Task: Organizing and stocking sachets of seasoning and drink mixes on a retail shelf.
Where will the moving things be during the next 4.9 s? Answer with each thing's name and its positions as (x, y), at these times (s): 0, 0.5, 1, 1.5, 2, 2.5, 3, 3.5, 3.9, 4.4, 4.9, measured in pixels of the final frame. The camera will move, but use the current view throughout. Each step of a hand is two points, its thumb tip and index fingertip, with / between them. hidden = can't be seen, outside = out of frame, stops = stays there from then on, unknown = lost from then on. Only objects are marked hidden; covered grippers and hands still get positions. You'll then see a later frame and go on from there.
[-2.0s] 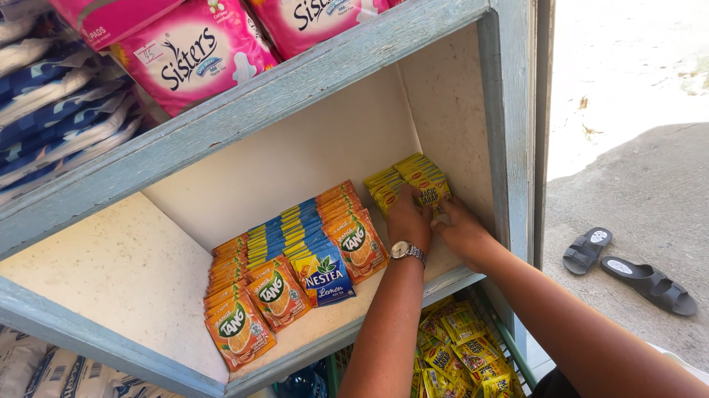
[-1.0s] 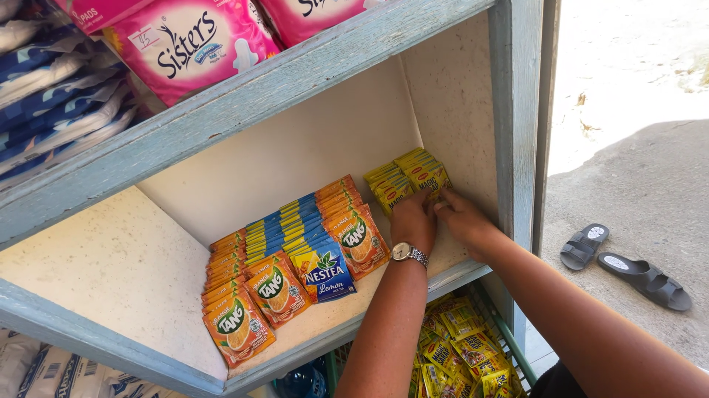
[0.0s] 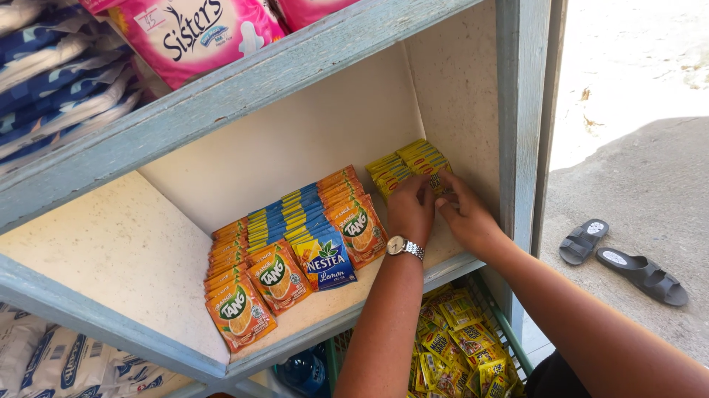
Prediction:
yellow Magic Sarap sachet: hidden hidden hidden hidden (405, 367) (400, 347) (403, 337) (415, 335) (402, 264) (425, 216) (417, 200)
left hand: (429, 188)/(428, 178) (413, 247)/(417, 234) (401, 349)/(406, 337) (385, 372)/(387, 368) (387, 370)/(389, 360) (390, 359)/(390, 348) (391, 353)/(391, 334) (400, 360)/(400, 349) (389, 295)/(383, 287) (432, 257)/(406, 228) (440, 246)/(400, 211)
right hand: (439, 203)/(441, 173) (426, 208)/(419, 180) (378, 328)/(378, 320) (415, 377)/(406, 370) (411, 356)/(408, 354) (401, 337)/(402, 333) (416, 343)/(420, 334) (434, 340)/(442, 329) (425, 269)/(426, 257) (448, 226)/(446, 208) (446, 212)/(434, 195)

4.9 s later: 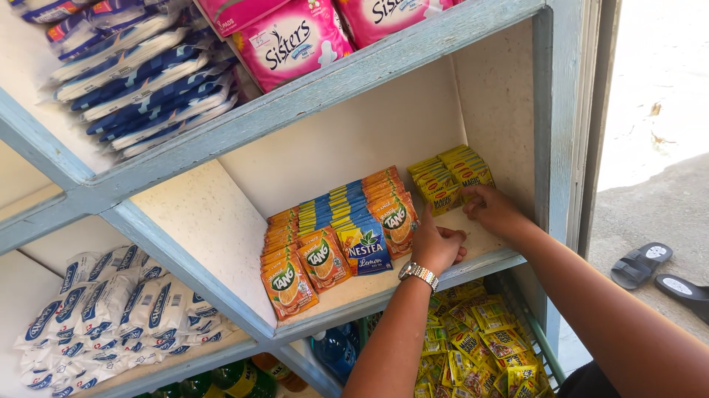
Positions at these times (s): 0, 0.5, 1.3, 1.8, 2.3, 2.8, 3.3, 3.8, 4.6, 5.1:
yellow Magic Sarap sachet: (445, 196) (444, 195) (441, 192) (433, 182) stops
yellow Magic Sarap sachet: hidden hidden hidden hidden hidden hidden hidden hidden (426, 306) (417, 294)
left hand: (462, 236)/(427, 203) (460, 230)/(425, 195) (457, 230)/(427, 202) (461, 253)/(453, 238) (416, 325)/(419, 310) (437, 359)/(434, 318) (430, 353)/(432, 337) (422, 350)/(424, 338) (425, 316)/(417, 301) (409, 295)/(403, 288)
right hand: (473, 209)/(463, 192) (472, 215)/(457, 187) (466, 212)/(453, 202) (454, 216)/(444, 207) (441, 332)/(420, 330) (480, 325)/(461, 309) (465, 353)/(438, 320) (464, 332)/(431, 305) (425, 320)/(420, 309) (427, 289)/(426, 283)

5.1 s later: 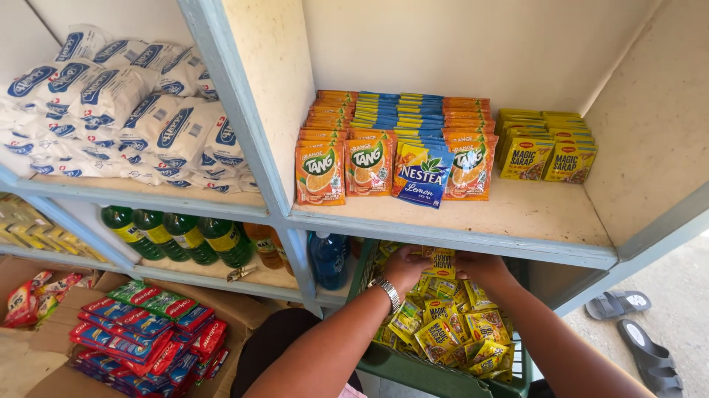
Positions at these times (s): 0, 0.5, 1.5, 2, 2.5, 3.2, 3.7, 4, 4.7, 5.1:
yellow Magic Sarap sachet: (439, 263) (440, 262) (454, 267) (447, 262) (458, 291) (507, 239) (555, 192) (578, 188) (572, 194) (579, 193)
left hand: (430, 261)/(426, 251) (433, 251)/(433, 251) (438, 258)/(433, 249) (434, 260)/(430, 250) (444, 296)/(444, 286) (493, 254)/(484, 235) (530, 203)/(527, 197) (557, 197)/(552, 192) (551, 195)/(548, 189) (557, 193)/(559, 185)
right hand: (453, 264)/(453, 258) (459, 254)/(463, 257) (466, 255)/(466, 250) (462, 266)/(459, 266) (474, 296)/(473, 297) (536, 238)/(530, 224) (566, 213)/(577, 189) (593, 209)/(606, 185) (575, 218)/(596, 190) (573, 217)/(598, 188)

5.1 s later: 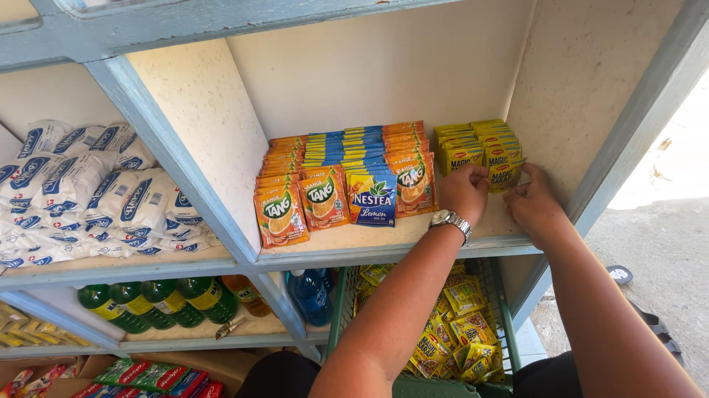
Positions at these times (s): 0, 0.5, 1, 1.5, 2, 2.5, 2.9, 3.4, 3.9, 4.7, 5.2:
yellow Magic Sarap sachet: (504, 176) (510, 168) (511, 165) (509, 163) (507, 160) stops
yellow Magic Sarap sachet: hidden hidden hidden hidden hidden hidden hidden hidden hidden (432, 312) (430, 283)
left hand: (484, 180)/(485, 172) (486, 179)/(492, 164) (490, 185)/(492, 157) (492, 186)/(495, 165) (494, 187)/(499, 166) (485, 182)/(501, 159) (447, 245)/(461, 235) (421, 304)/(426, 292) (421, 322)/(432, 313) (421, 307)/(418, 304) (416, 278)/(416, 277)
right hand: (505, 197)/(522, 168) (507, 192)/(512, 174) (511, 198)/(502, 186) (512, 198)/(509, 180) (516, 194)/(513, 176) (507, 189)/(507, 176) (493, 183)/(503, 174) (415, 280)/(405, 272) (459, 328)/(458, 329) (446, 301)/(443, 307) (445, 290)/(444, 289)

